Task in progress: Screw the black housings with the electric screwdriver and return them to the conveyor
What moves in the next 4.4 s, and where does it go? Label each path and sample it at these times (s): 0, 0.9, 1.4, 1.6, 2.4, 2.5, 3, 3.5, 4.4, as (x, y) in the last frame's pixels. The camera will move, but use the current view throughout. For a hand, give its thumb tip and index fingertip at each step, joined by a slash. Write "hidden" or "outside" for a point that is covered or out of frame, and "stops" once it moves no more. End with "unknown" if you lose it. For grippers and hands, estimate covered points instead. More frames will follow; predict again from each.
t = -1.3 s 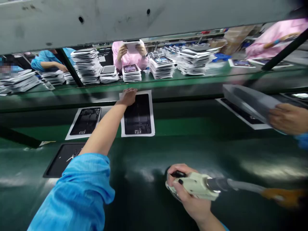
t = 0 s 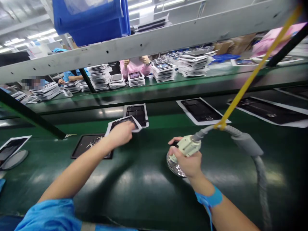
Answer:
black housing on white sheet: (123, 126) (153, 195) stops
left hand: (127, 132)/(132, 132) (158, 220)/(153, 210) (88, 144)/(90, 146) (92, 146)/(93, 149) (105, 150)/(107, 151) (103, 148)/(104, 150) (132, 151)/(133, 153) (133, 155)/(135, 156) (132, 155)/(132, 157)

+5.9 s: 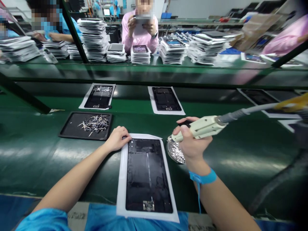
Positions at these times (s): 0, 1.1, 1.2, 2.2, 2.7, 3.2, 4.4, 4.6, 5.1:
pale green electric screwdriver: (203, 128) (138, 128) (141, 127) (201, 125) (199, 125) (195, 141) (207, 148) (212, 142) (210, 136)
black housing on white sheet: (147, 174) (147, 174) (147, 174) (149, 146) (149, 145) (149, 145) (151, 147) (152, 148) (163, 120)
right hand: (180, 125)/(184, 121) (124, 132)/(128, 124) (129, 129)/(132, 122) (181, 124)/(188, 118) (180, 123)/(186, 118) (175, 137)/(178, 131) (181, 147)/(181, 138) (186, 140)/(190, 134) (187, 133)/(191, 129)

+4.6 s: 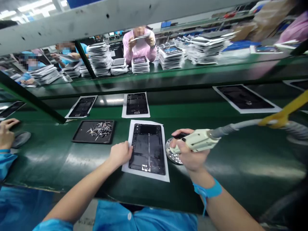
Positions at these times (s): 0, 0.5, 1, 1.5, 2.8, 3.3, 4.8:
pale green electric screwdriver: (198, 141) (199, 136) (195, 136) (191, 134) stops
black housing on white sheet: (147, 148) (155, 122) (170, 98) (137, 106) stops
black housing on white sheet: (137, 104) (137, 104) (137, 104) (132, 101) (149, 178) stops
left hand: (131, 147)/(127, 149) (128, 117)/(129, 118) (146, 104)/(144, 104) (129, 116)/(130, 116) (125, 163)/(126, 164) (92, 132)/(92, 135) (111, 137)/(107, 141)
right hand: (176, 139)/(179, 134) (178, 134)/(181, 130) (177, 134)/(179, 130) (175, 134)/(177, 130) stops

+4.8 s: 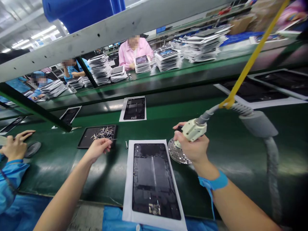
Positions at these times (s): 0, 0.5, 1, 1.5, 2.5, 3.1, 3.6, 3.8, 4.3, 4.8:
pale green electric screwdriver: (193, 130) (193, 130) (192, 130) (194, 130) (194, 129) (194, 130) (194, 130) (196, 131) (201, 130) (196, 125)
left hand: (114, 141)/(111, 145) (126, 141)/(126, 144) (108, 138)/(108, 138) (125, 147)/(126, 149) (134, 148)/(131, 151) (139, 148)/(132, 149) (137, 146)/(131, 149) (137, 145)/(132, 148) (138, 144)/(135, 148) (136, 145)/(135, 148)
right hand: (176, 132)/(178, 127) (176, 132)/(177, 127) (174, 131)/(177, 126) (175, 131)/(178, 127) (176, 132)/(178, 126) (175, 132)/(178, 127) (176, 132)/(178, 127) (176, 132)/(179, 127) (179, 131)/(183, 126) (177, 125)/(182, 121)

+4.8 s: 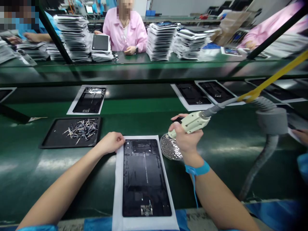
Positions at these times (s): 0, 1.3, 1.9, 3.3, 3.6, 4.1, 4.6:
pale green electric screwdriver: (193, 123) (179, 125) (135, 128) (195, 122) (194, 121) (193, 121) (197, 122)
black housing on white sheet: (145, 176) (145, 176) (145, 176) (143, 162) (143, 144) stops
left hand: (124, 142)/(122, 145) (125, 143)/(123, 146) (126, 142)/(121, 146) (140, 128)/(138, 130) (140, 117)/(139, 119) stops
right hand: (173, 121)/(178, 117) (158, 124)/(162, 119) (121, 132)/(125, 124) (176, 122)/(181, 117) (174, 121)/(179, 116) (173, 121)/(179, 114) (176, 122)/(182, 116)

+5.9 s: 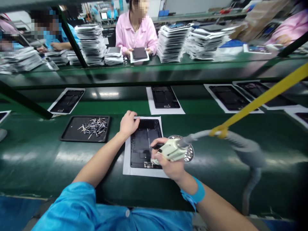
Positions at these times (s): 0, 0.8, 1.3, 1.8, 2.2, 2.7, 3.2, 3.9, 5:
pale green electric screwdriver: (172, 150) (202, 136) (202, 136) (199, 135) (196, 135) (206, 130) (206, 129) (204, 130) (209, 131)
black housing on white sheet: (146, 144) (132, 111) (125, 89) stops
black housing on white sheet: (165, 98) (165, 98) (165, 98) (158, 96) (154, 98) (148, 121) (145, 173) stops
left hand: (138, 118)/(136, 118) (108, 111)/(110, 112) (135, 105)/(135, 103) (147, 110)/(146, 111) (145, 113)/(146, 114) (137, 139)/(138, 141) (136, 215)/(136, 210) (95, 138)/(96, 141) (126, 143)/(127, 144)
right hand: (155, 153)/(156, 144) (181, 132)/(183, 128) (181, 133)/(183, 129) (180, 133)/(183, 128) (178, 133)/(181, 128) (186, 128)/(189, 124) (186, 127)/(191, 122) (182, 128)/(188, 124) (184, 130)/(189, 126)

